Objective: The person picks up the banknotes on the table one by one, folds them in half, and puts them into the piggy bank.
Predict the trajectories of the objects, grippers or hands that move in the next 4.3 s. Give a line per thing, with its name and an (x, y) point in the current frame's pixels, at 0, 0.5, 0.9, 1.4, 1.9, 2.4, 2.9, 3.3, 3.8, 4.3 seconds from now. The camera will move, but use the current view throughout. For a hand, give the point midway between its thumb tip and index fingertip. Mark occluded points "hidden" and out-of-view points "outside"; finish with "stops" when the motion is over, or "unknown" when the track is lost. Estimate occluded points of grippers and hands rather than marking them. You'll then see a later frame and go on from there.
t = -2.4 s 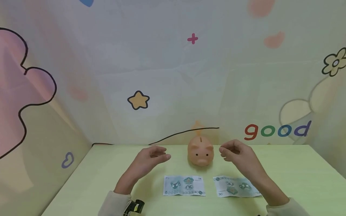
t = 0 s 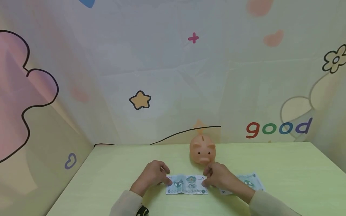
green and white 50 banknote: (187, 185) (187, 185) (188, 186) (188, 176) (189, 162) (190, 151) (191, 148) (190, 146) (192, 147) (195, 150)
left hand: (173, 174) (172, 176) (174, 175) (175, 168) (174, 155) (174, 145) (174, 141) (171, 138) (178, 141) (186, 143)
right hand: (204, 175) (204, 176) (203, 178) (204, 167) (208, 154) (210, 144) (212, 141) (211, 139) (209, 140) (205, 142)

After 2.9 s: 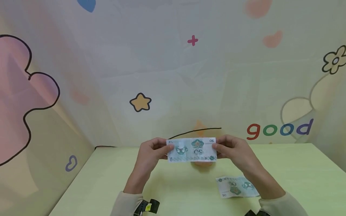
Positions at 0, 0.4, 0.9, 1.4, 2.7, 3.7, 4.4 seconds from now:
green and white 50 banknote: (191, 150) (190, 148) (192, 148) (195, 151) (199, 156) (198, 152) (196, 153)
left hand: (174, 143) (172, 140) (178, 142) (186, 145) (195, 147) (188, 142) (187, 144)
right hand: (212, 143) (211, 141) (209, 141) (205, 143) (198, 148) (203, 144) (205, 145)

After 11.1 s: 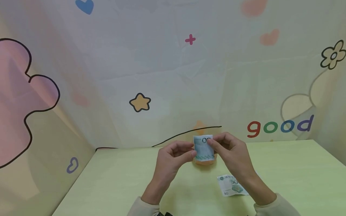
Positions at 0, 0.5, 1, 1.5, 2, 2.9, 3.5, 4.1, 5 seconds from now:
green and white 50 banknote: (204, 148) (202, 149) (203, 150) (200, 151) (199, 152) (199, 153) (201, 154) (197, 154) (197, 157)
right hand: (209, 140) (207, 142) (208, 141) (207, 142) (206, 144) (202, 146) (202, 145) (202, 143) (200, 146)

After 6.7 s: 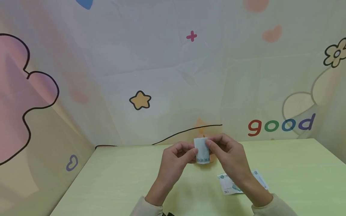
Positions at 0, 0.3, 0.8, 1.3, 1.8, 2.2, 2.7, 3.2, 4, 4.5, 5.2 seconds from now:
left hand: (198, 147) (198, 148) (200, 149) (201, 150) (201, 151) (202, 153) (203, 153) (202, 153) (197, 148) (196, 148) (199, 147)

